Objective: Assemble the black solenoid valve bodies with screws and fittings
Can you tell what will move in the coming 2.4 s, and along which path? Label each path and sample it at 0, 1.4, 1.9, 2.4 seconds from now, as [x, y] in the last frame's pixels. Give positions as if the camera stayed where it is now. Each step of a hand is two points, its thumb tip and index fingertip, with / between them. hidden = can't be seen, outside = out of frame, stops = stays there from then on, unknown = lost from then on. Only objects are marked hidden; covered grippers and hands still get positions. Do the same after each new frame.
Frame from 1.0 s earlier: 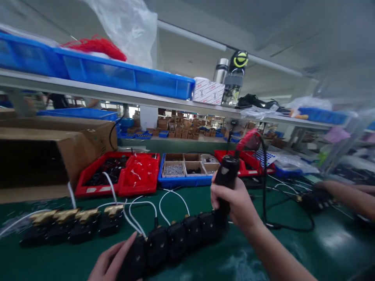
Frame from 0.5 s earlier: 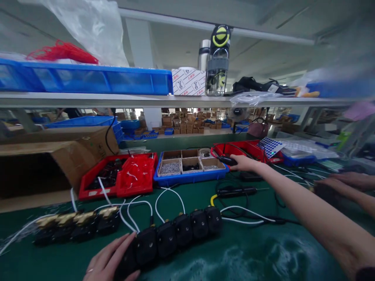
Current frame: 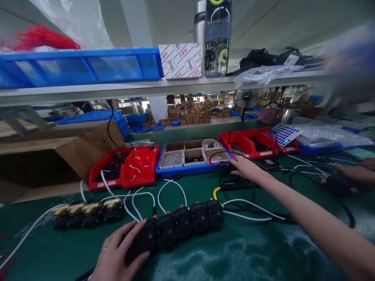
row of black solenoid valve bodies: [174, 227] [195, 229] [222, 237] [230, 233]
right hand: [231, 171]/[229, 164] [219, 251]/[212, 215] [261, 261]/[241, 218] [273, 250]/[251, 212]

